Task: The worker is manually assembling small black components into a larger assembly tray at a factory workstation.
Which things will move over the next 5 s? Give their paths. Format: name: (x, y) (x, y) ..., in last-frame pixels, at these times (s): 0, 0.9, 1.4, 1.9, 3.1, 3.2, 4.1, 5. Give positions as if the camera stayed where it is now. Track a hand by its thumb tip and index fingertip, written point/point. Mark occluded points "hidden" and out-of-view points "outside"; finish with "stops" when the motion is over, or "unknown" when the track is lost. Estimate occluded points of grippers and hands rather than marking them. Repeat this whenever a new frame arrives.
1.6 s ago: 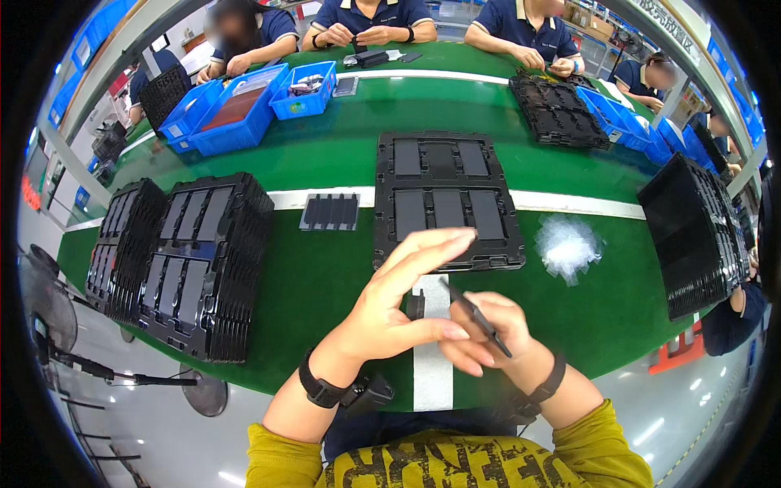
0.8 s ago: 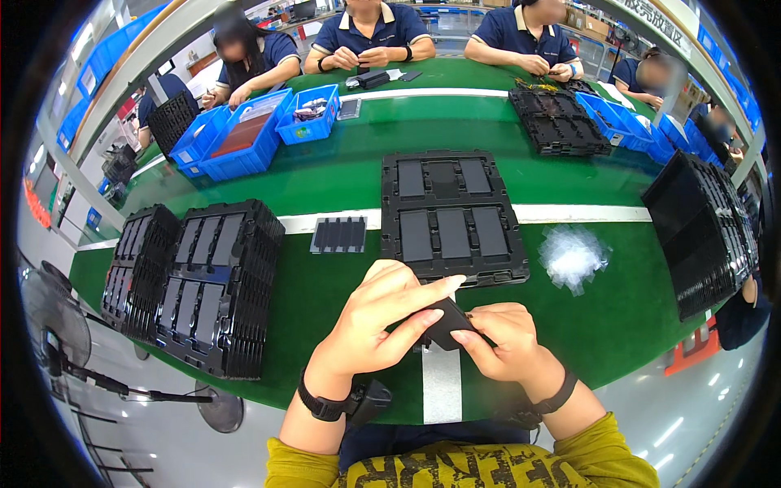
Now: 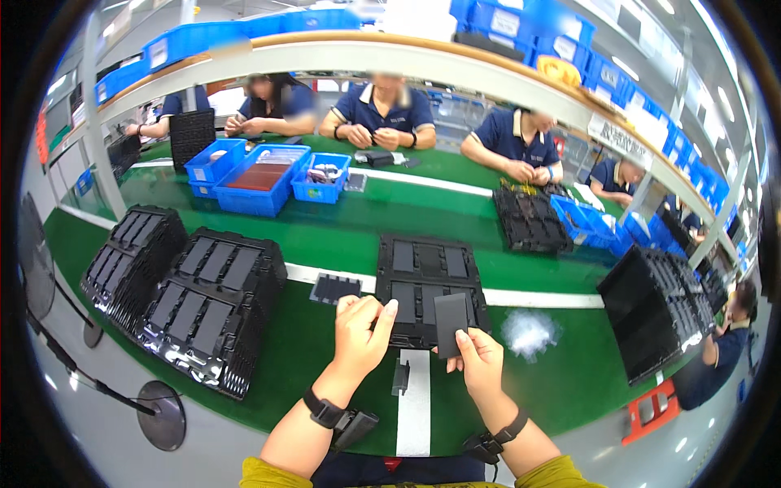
flat black battery: (450, 325) (436, 259) stops
black adhesive strip: (400, 377) (400, 377) (400, 377) (430, 335) (438, 339) (436, 340) (418, 378) (414, 382)
left hand: (388, 304)/(381, 326) (404, 298)/(395, 317) (386, 287)/(387, 310) (426, 321)/(421, 328) (432, 345)/(426, 346) (427, 339)/(421, 341) (403, 370)/(392, 375) (422, 327)/(401, 297)
right hand: (459, 333)/(448, 337) (451, 262)/(457, 257) (419, 384)/(425, 348) (436, 351)/(439, 312) (453, 340)/(453, 338) (457, 337)/(455, 335) (532, 338)/(536, 336) (407, 272)/(429, 263)

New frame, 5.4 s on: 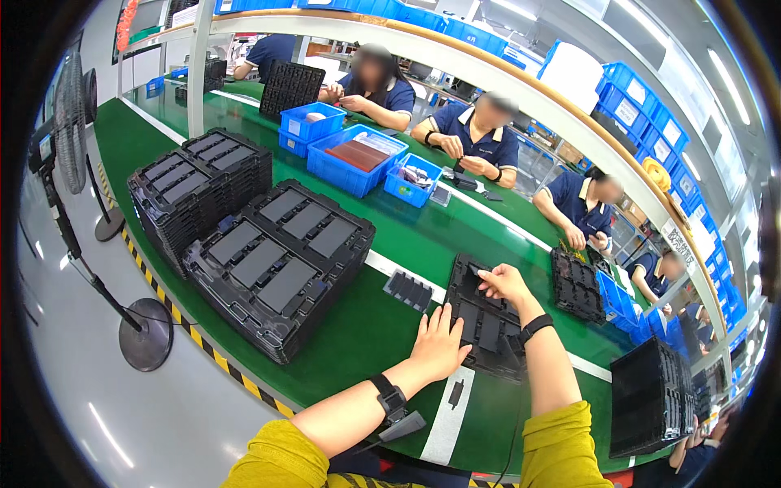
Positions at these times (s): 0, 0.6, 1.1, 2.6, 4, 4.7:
flat black battery: (480, 277) (486, 342) (495, 370) (500, 377) (503, 377) (513, 385)
left hand: (467, 347)/(458, 317) (487, 326)/(501, 330) (479, 337)/(509, 356) (491, 359)/(503, 351) (487, 370)/(503, 355) (501, 367)/(522, 365)
right hand: (479, 273)/(490, 279) (474, 366)/(495, 358) (480, 384)/(468, 391) (483, 396)/(482, 402) (499, 393)/(513, 347) (521, 403)/(481, 389)

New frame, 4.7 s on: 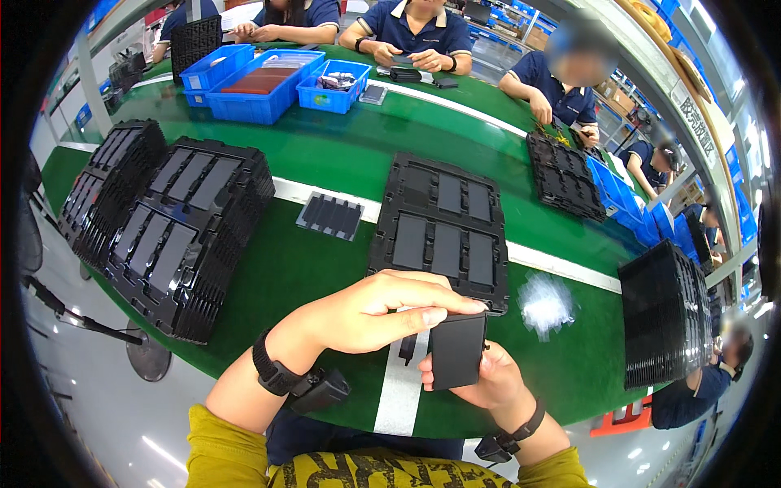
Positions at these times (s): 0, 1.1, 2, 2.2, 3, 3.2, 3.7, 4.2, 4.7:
flat black battery: (458, 350) (453, 332) (441, 347) stops
left hand: (441, 317)/(477, 307) (391, 357)/(409, 325) (389, 368)/(410, 325) (389, 368)/(410, 325) unknown
right hand: (490, 358)/(433, 337) (456, 364)/(450, 340) (452, 373)/(441, 356) stops

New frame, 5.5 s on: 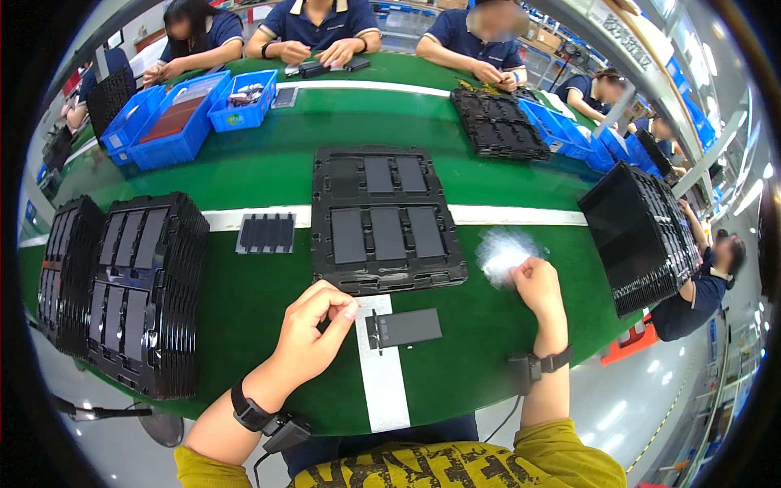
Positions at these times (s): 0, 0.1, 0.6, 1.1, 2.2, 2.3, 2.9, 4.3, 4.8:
flat black battery: (408, 327) (408, 327) (406, 329) (383, 304) (380, 310) (386, 313) (408, 334) (402, 327) (406, 335)
black adhesive strip: (373, 332) (373, 332) (372, 334) (368, 249) (382, 268) (389, 271) hidden hidden hidden
left hand: (353, 310)/(354, 307) (349, 305)/(348, 304) (343, 281)/(347, 286) (380, 300)/(378, 279) (366, 285)/(388, 282) (372, 290)/(391, 287) (405, 353)/(401, 332) (400, 354)/(390, 337) (401, 359)/(389, 346)
right hand: (515, 270)/(523, 272) (516, 267)/(525, 264) (435, 338)/(416, 315) (434, 302)/(379, 301) (425, 309)/(425, 312) (433, 302)/(432, 303) (423, 342)/(432, 343) (421, 347)/(430, 343) (422, 349)/(432, 350)

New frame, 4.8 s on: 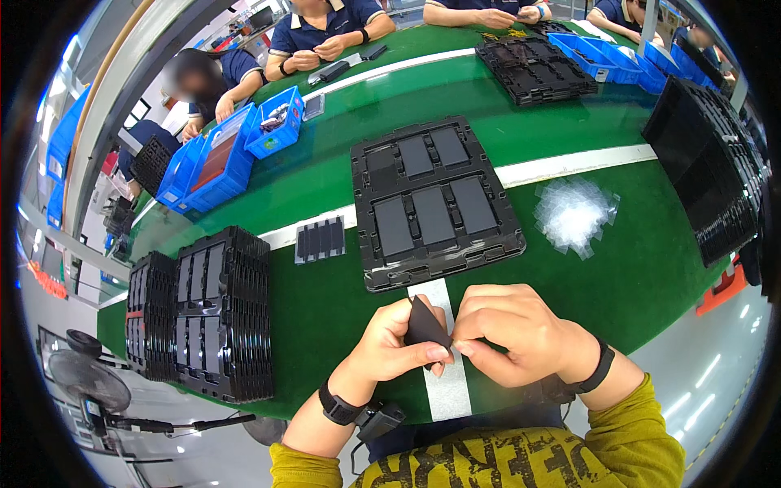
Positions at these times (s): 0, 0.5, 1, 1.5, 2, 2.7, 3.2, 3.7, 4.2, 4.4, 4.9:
flat black battery: (427, 332) (426, 344) (434, 309) (423, 288) (437, 301) (432, 302) (442, 294) (447, 300) (455, 297) (450, 292) (431, 307)
black adhesive strip: hidden hidden (429, 267) (412, 245) (411, 272) (419, 274) hidden hidden hidden hidden (415, 277)
left hand: (444, 351)/(433, 338) (440, 370)/(430, 355) (435, 304)/(446, 289) (410, 284)/(425, 257) (422, 298)/(376, 238) (443, 329)/(455, 266) (450, 308)/(459, 258) (452, 317)/(465, 265) (449, 315)/(459, 255) (445, 309)/(450, 251) (425, 314)/(437, 251)
right hand: (461, 341)/(471, 342) (457, 359)/(462, 357) (473, 279)/(476, 280) (439, 305)/(448, 319) (458, 283)/(436, 295) (442, 314)/(436, 304) (479, 282)/(484, 278) (479, 288)/(484, 289) (478, 287)/(480, 287) (466, 296)/(470, 295) (445, 304)/(439, 307)

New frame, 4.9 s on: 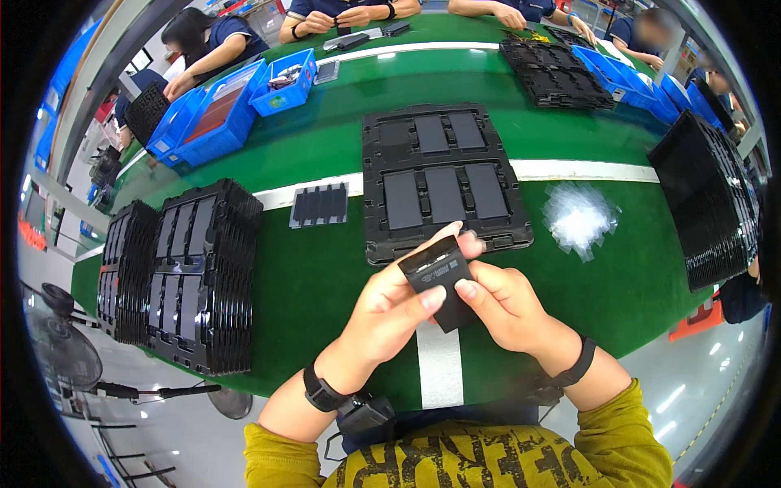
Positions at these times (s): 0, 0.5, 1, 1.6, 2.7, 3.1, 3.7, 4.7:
flat black battery: (442, 287) (443, 301) (452, 298) (471, 277) (446, 303) (453, 301) (457, 298) (442, 298)
left hand: (441, 292)/(453, 229) (436, 303)/(453, 246) (435, 293)/(450, 255) (433, 298)/(398, 272) (433, 278)/(432, 274) (427, 275)/(426, 284) (421, 266)/(420, 282) (431, 287)/(432, 256)
right hand: (455, 285)/(446, 288) (453, 297)/(450, 300) (455, 298)/(461, 303) (480, 266)/(468, 282) (451, 303)/(469, 311) (459, 294)/(473, 308) (457, 301)/(466, 311) (451, 314)/(460, 311)

